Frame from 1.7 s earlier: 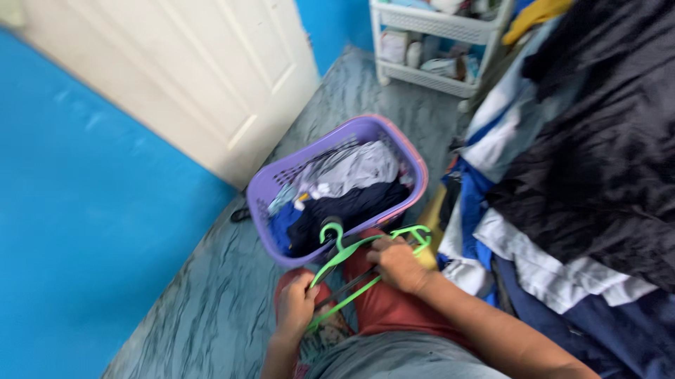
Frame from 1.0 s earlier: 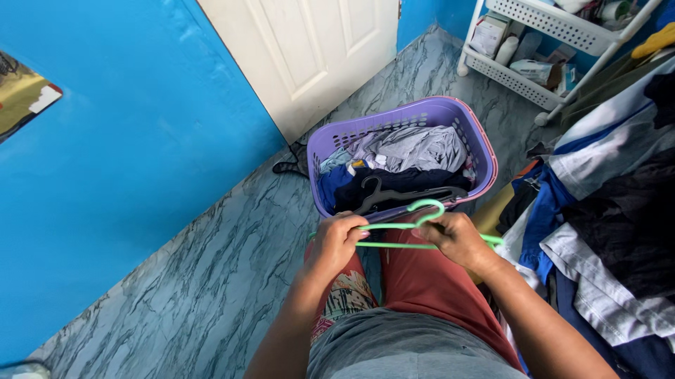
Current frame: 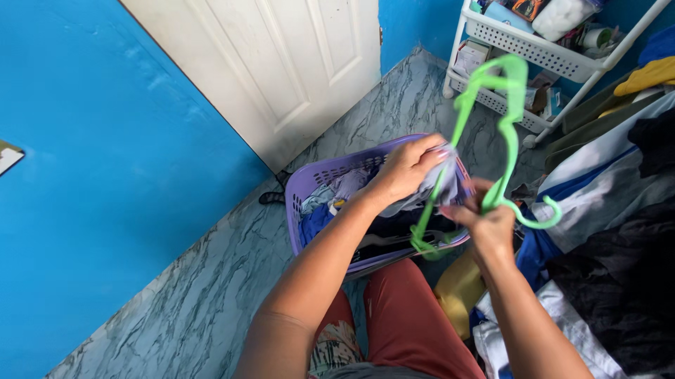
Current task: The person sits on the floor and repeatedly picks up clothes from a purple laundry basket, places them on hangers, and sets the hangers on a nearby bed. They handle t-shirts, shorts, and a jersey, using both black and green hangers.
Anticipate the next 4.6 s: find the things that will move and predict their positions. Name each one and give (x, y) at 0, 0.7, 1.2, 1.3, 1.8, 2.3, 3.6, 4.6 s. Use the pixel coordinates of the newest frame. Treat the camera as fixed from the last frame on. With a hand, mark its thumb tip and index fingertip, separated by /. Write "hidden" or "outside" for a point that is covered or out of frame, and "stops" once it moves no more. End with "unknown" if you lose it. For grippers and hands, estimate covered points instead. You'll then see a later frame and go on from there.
green plastic hanger: (480, 168) (587, 213) (631, 243) (555, 202) (477, 205) (499, 237) (385, 239) (406, 237)
gray t-shirt: (427, 184) (480, 196) (405, 236) (376, 246) (357, 239) (398, 262) (380, 268) (401, 278)
left hand: (437, 157)/(436, 152) (367, 200)/(366, 204) (310, 198)/(331, 172) (323, 191)/(345, 171) (261, 236)/(270, 223) (344, 279)/(342, 268) (312, 252)/(319, 227) (282, 224)/(309, 207)
right hand: (453, 211)/(465, 195) (577, 119)/(547, 109) (561, 213)/(548, 197) (523, 234)/(513, 209) (466, 229)/(469, 227) (498, 257)/(502, 252) (423, 248)/(409, 245) (420, 251)/(432, 245)

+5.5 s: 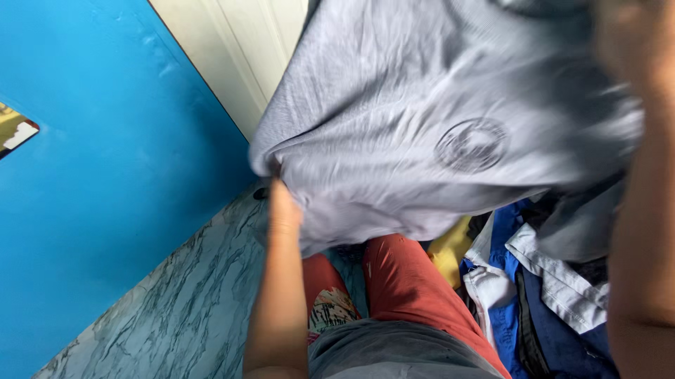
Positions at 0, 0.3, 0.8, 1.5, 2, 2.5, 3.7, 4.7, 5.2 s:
green plastic hanger: (528, 101) (563, 80) outside hidden hidden hidden hidden hidden hidden
gray t-shirt: (432, 126) (468, 160) (602, 163) outside (577, 247) stops
black broad-shouldered hanger: (346, 219) (346, 219) (346, 219) (346, 219) (377, 209) (385, 217) (449, 107) (520, 94) (433, 149)
navy t-shirt with white lettering: (382, 191) (382, 191) (382, 191) (382, 191) (382, 191) (382, 191) (368, 161) (416, 155) (353, 152)
left hand: (312, 180)/(300, 176) (368, 239)/(375, 237) (395, 285)/(398, 252) (517, 249)/(530, 219) (355, 259)/(356, 251) (328, 209)/(329, 204) (287, 135)/(298, 131) (372, 191)/(396, 158) (322, 133)/(320, 99)
right hand: (537, 17)/(547, 15) (569, 92)/(571, 92) outside outside (385, 206)/(381, 191) (391, 209)/(384, 196) (431, 140)/(437, 134) (477, 112)/(489, 111) (434, 168)/(445, 161)

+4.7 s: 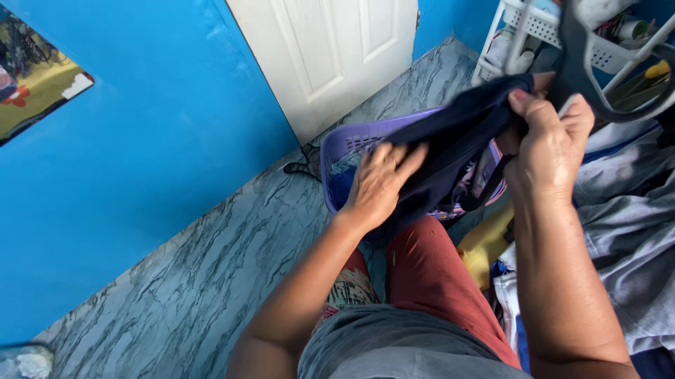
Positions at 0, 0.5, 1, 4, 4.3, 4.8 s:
black broad-shouldered hanger: (559, 84) (460, 141) (441, 126) hidden outside hidden
navy t-shirt with white lettering: (443, 147) (377, 141) (393, 190) outside outside outside
left hand: (394, 180)/(420, 148) (346, 118)/(347, 83) (385, 145)/(401, 129) (618, 275)/(643, 219) (499, 273)/(513, 237) (381, 247)/(382, 229)
right hand: (510, 103)/(523, 102) (459, 160)/(471, 153) (457, 167)/(450, 159) unknown

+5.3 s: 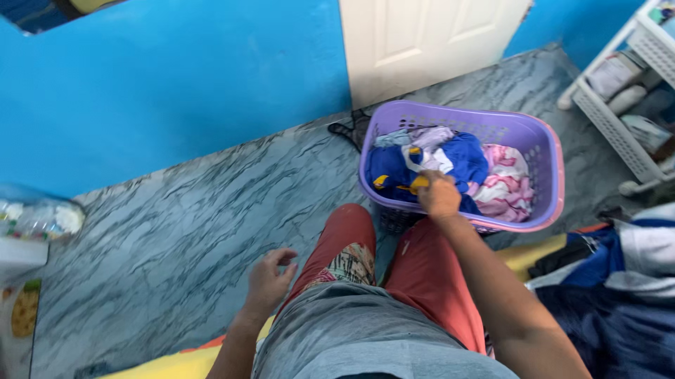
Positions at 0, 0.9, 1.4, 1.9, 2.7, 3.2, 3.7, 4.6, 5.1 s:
bunch of dark hangers: hidden hidden outside outside outside outside outside (390, 277) (387, 265)
left hand: (296, 264)/(296, 253) (293, 276)/(293, 264) outside outside outside outside outside (363, 273)/(364, 244) (396, 246)/(392, 234)
right hand: (421, 190)/(419, 174) (378, 196)/(371, 179) outside outside outside outside outside/(176, 372) (431, 280)/(439, 265) (434, 264)/(425, 246)

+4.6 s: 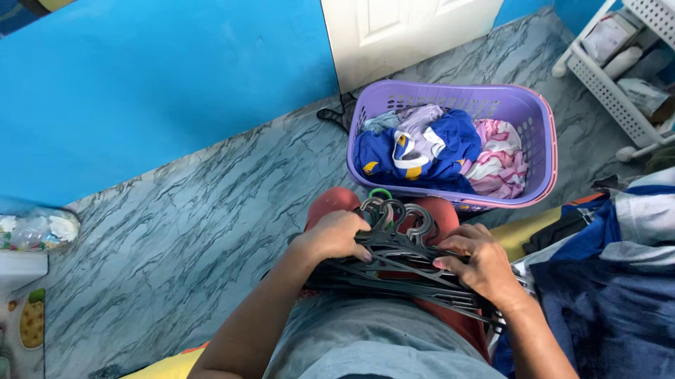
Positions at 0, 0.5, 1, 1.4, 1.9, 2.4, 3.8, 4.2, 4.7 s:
bunch of dark hangers: (395, 268) (391, 260) (426, 236) stops
black plastic hanger: hidden (428, 236) (549, 229) (553, 203) (606, 206) (568, 220) (527, 134) outside (616, 114)
gray plastic hanger: hidden hidden (464, 202) (444, 197) (414, 261) (394, 261) stops
blue and yellow jersey: (413, 153) (413, 153) (413, 153) (413, 153) (413, 153) (413, 153) (478, 103) (520, 98) (495, 133)
left hand: (367, 265)/(365, 236) (398, 235)/(392, 224) (406, 154)/(405, 138) (434, 184)/(448, 163) (388, 234)/(395, 224) (400, 163)/(400, 161) (534, 45)/(533, 11) (460, 0)/outside (464, 48)/(481, 15)
right hand: (436, 264)/(442, 247) (438, 248)/(427, 231) (578, 249)/(576, 236) (574, 221)/(569, 214) (636, 242)/(634, 243) (594, 240)/(583, 237) (506, 99)/(511, 87) outside (610, 142)/(609, 134)

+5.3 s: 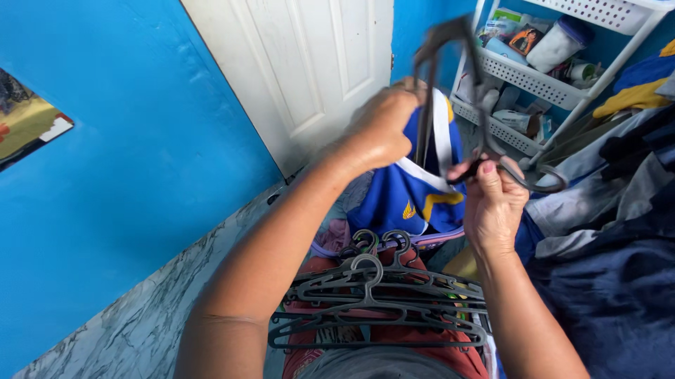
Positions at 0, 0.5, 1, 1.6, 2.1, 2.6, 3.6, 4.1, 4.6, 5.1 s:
black plastic hanger: (464, 132) (465, 129) (488, 30) hidden hidden outside hidden hidden hidden hidden
gray plastic hanger: (371, 318) (371, 318) (371, 318) (371, 318) (371, 318) (370, 317) (369, 316) (435, 312) (518, 273) (496, 233)
blue and yellow jersey: (411, 179) (416, 185) (442, 140) (490, 122) outside (578, 273) stops
left hand: (403, 125)/(431, 95) (346, 98)/(360, 86) (369, 98)/(356, 53) (404, 210)/(397, 177) (593, 191)/(597, 140) (541, 310)/(574, 266) (344, 275)/(340, 271) (374, 212)/(374, 211) (368, 208)/(349, 205) (368, 199)/(354, 201)
right hand: (489, 159)/(481, 153) (477, 144)/(478, 149) (483, 55)/(483, 55) outside outside outside (385, 314)/(389, 299) (433, 309)/(422, 287) (515, 258)/(518, 271) (493, 228)/(490, 227)

